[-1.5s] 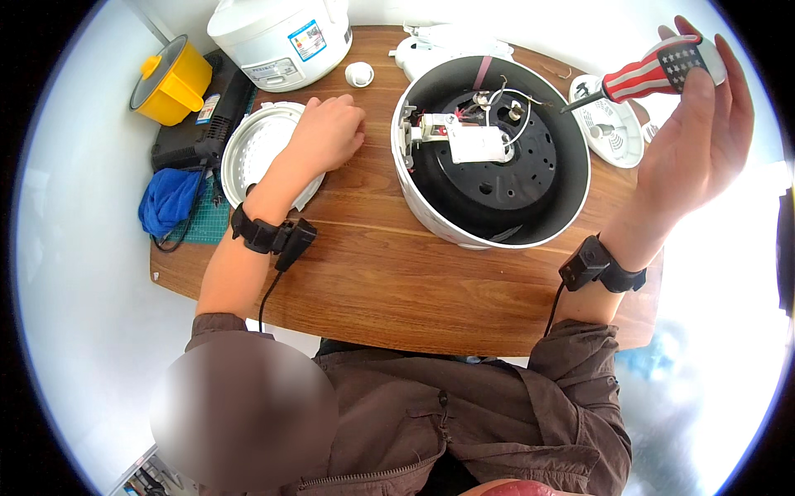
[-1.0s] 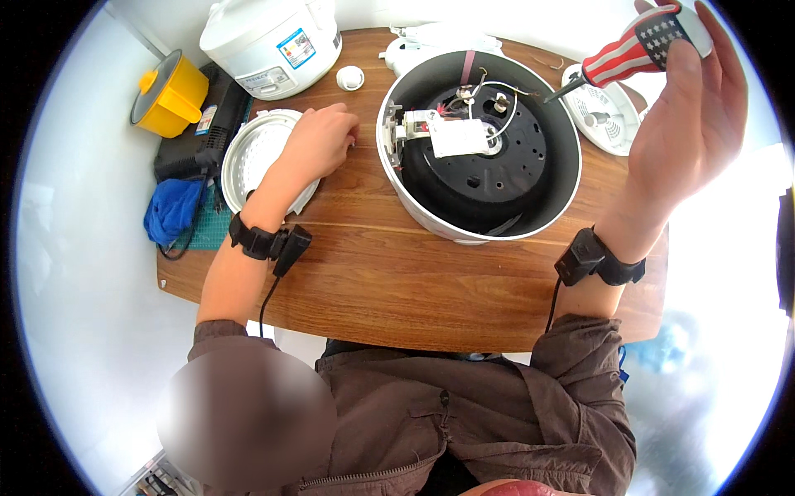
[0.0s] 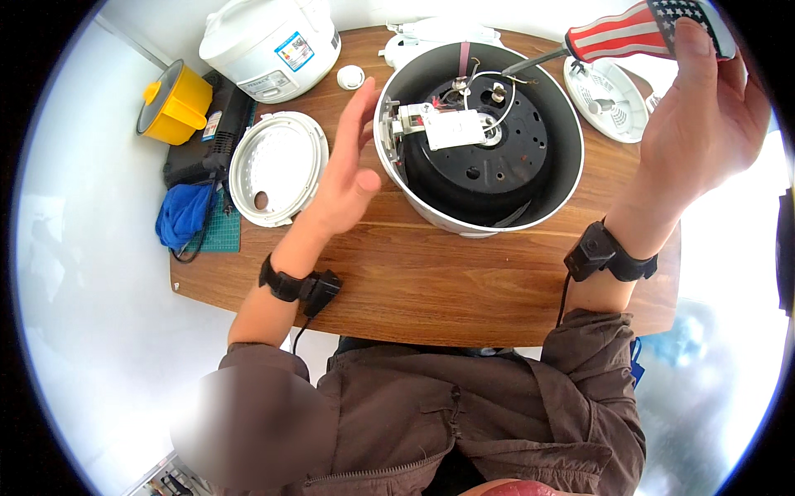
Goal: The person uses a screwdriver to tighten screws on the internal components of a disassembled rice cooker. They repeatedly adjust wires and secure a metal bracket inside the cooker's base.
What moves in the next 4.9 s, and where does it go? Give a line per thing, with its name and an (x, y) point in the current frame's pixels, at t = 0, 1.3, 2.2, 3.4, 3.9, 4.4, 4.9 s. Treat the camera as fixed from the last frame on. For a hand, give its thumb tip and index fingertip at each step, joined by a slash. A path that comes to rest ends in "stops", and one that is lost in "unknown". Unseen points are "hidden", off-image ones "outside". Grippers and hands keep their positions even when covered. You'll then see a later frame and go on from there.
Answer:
stars-and-stripes screwdriver: (615, 37) (547, 52) (575, 74) (472, 77) (401, 85) (415, 83) (421, 80)
open rice cooker body with wiring: (478, 138) (467, 139) (474, 157) (485, 163) stops
left hand: (378, 176)/(371, 80) (367, 188)/(373, 119) (408, 229)/(382, 162) (446, 250)/(426, 175) (438, 251)/(430, 170) (432, 259)/(433, 179) (428, 260)/(436, 183)

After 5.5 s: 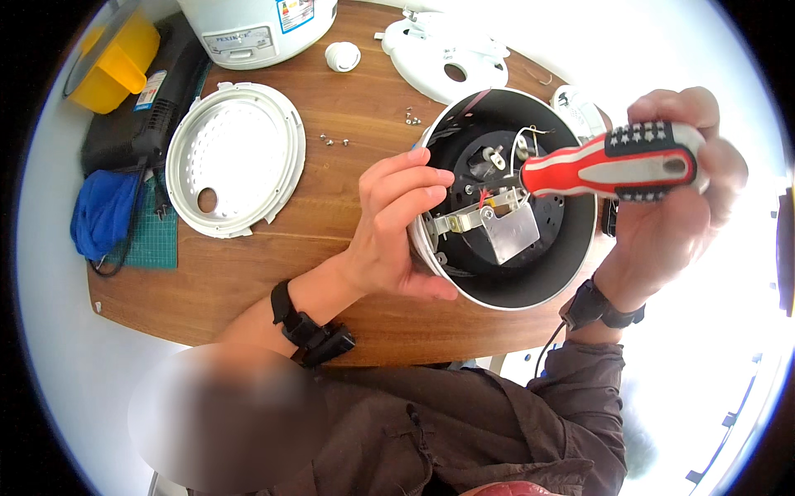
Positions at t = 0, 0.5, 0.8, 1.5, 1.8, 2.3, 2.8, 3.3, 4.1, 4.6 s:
stars-and-stripes screwdriver: (581, 170) (579, 156) (580, 165) (561, 158) (553, 149) (550, 155) (572, 129) (566, 128) (566, 115) (558, 142)
open rice cooker body with wiring: (504, 198) (506, 194) (507, 191) (499, 171) (500, 166) (505, 162) stops
small metal screw: (468, 190) (468, 190) (468, 190) (468, 190) (468, 190) (471, 170) (474, 164) hidden hidden hidden
left hand: (462, 295)/(437, 194) (457, 291)/(435, 202) (462, 287)/(437, 203) (476, 273)/(446, 204) (467, 232)/(435, 203) (459, 199)/(439, 196) (463, 200)/(443, 196) (451, 192)/(434, 189) stops
right hand: (688, 235)/(697, 132) (688, 194)/(668, 105) (681, 220)/(671, 124) (746, 122)/(688, 177) (724, 88)/(688, 166) (748, 130)/(690, 195) (635, 75)/(631, 73) (586, 109)/(596, 73) (586, 84)/(598, 74) (591, 165)/(584, 113)

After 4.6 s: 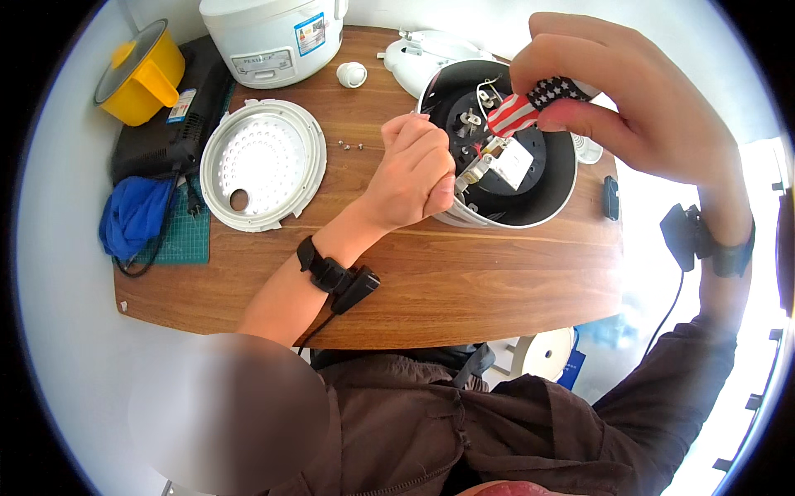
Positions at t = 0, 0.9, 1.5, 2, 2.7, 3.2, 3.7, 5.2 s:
stars-and-stripes screwdriver: (520, 112) (539, 104) (535, 111) (542, 105) (529, 99) (534, 96) (538, 96) (527, 91)
right hand: (550, 124)/(537, 87) (566, 125)/(542, 83) (567, 125)/(558, 83) (565, 91)/(567, 77) (561, 113)/(546, 62) (564, 109)/(543, 66) (570, 103)/(544, 66) (535, 67)/(539, 35)

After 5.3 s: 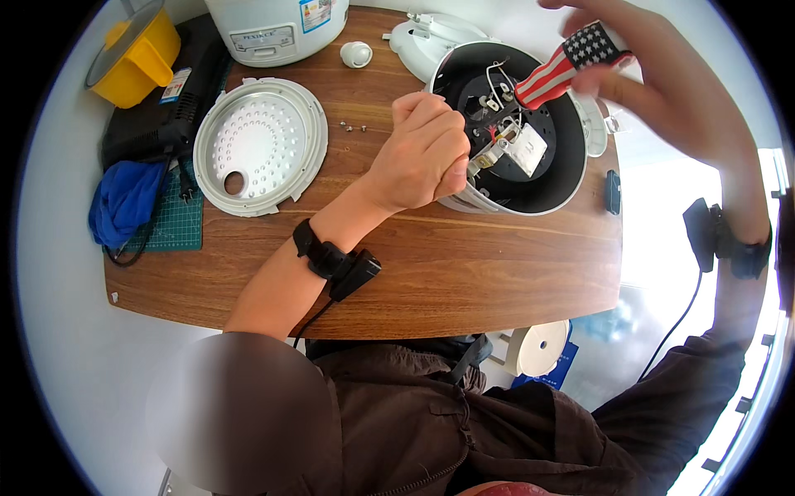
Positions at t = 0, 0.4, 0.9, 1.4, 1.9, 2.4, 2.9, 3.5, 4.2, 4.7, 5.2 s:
stars-and-stripes screwdriver: (553, 78) (560, 87) (563, 85) (559, 85) (565, 92) (559, 88) (564, 93) (558, 85) (553, 82) (552, 88) (566, 97)
right hand: (566, 54)/(579, 33) (594, 93)/(587, 66) (582, 87)/(589, 43) (585, 94)/(567, 34) (600, 105)/(572, 60) (576, 91)/(569, 44) (590, 101)/(574, 45) (577, 99)/(560, 32) (610, 100)/(579, 44) (567, 90)/(553, 28) (591, 98)/(577, 51)

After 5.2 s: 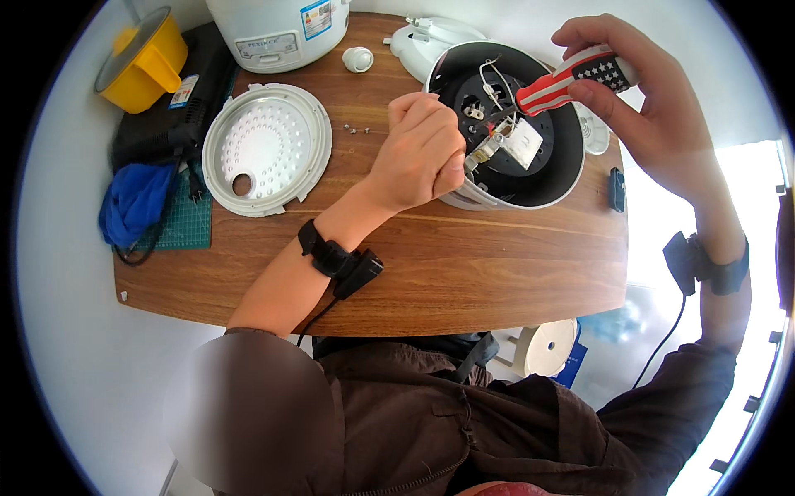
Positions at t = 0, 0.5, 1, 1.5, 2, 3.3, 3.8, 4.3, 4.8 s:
stars-and-stripes screwdriver: (554, 89) (576, 84) (588, 64) (636, 66) (655, 87) (670, 105) (657, 100) (633, 90) (631, 102)
small metal screw: hidden (467, 112) (390, 61) (352, 129) hidden hidden hidden hidden hidden
left hand: (465, 151)/(452, 154) (466, 134)/(446, 101) (389, 72)/(385, 63) (346, 130)/(346, 126) (346, 132)/(349, 124) (455, 157)/(452, 141) (454, 152)/(456, 144) (462, 143)/(452, 134) (459, 144)/(448, 125)
right hand: (579, 89)/(562, 43) (617, 82)/(605, 40) (649, 77)/(640, 42) (659, 104)/(647, 84) (679, 118)/(671, 97) (699, 130)/(699, 114) (691, 116)/(688, 104) (673, 105)/(675, 92) (671, 99)/(677, 89)

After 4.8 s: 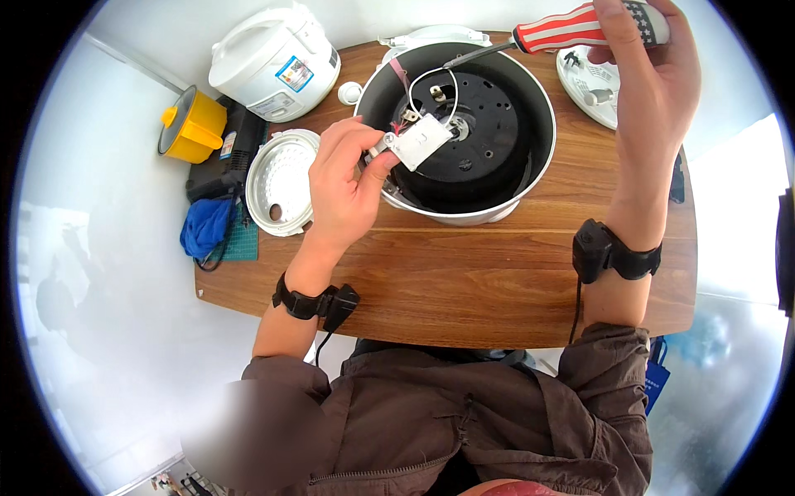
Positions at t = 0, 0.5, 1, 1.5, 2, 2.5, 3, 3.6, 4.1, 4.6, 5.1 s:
stars-and-stripes screwdriver: (563, 30) (572, 36) (588, 51) (556, 146) (484, 155) (487, 152) (486, 156) (461, 193) (459, 189) (460, 187) (452, 185)
open rice cooker body with wiring: (456, 131) (475, 151) (471, 153) (458, 150) (456, 154) (460, 155) (470, 158) (477, 161) (472, 163) (469, 160) (471, 156)
left hand: (400, 156)/(384, 141) (408, 140)/(403, 116) (390, 123)/(412, 121) (340, 156)/(370, 94) (338, 188)/(369, 110) (395, 208)/(371, 106) (403, 216)/(382, 120) (414, 223)/(380, 126) (404, 222)/(375, 131) (406, 220)/(373, 130) (406, 212)/(365, 117)
right hand: outside outside (663, 31)/outside (610, 97)/(612, 77) (520, 148)/(544, 121) (515, 145)/(545, 120) (510, 131)/(523, 119) (494, 176)/(497, 164) (488, 167)/(498, 169) (487, 159)/(501, 162) (475, 157)/(492, 153)

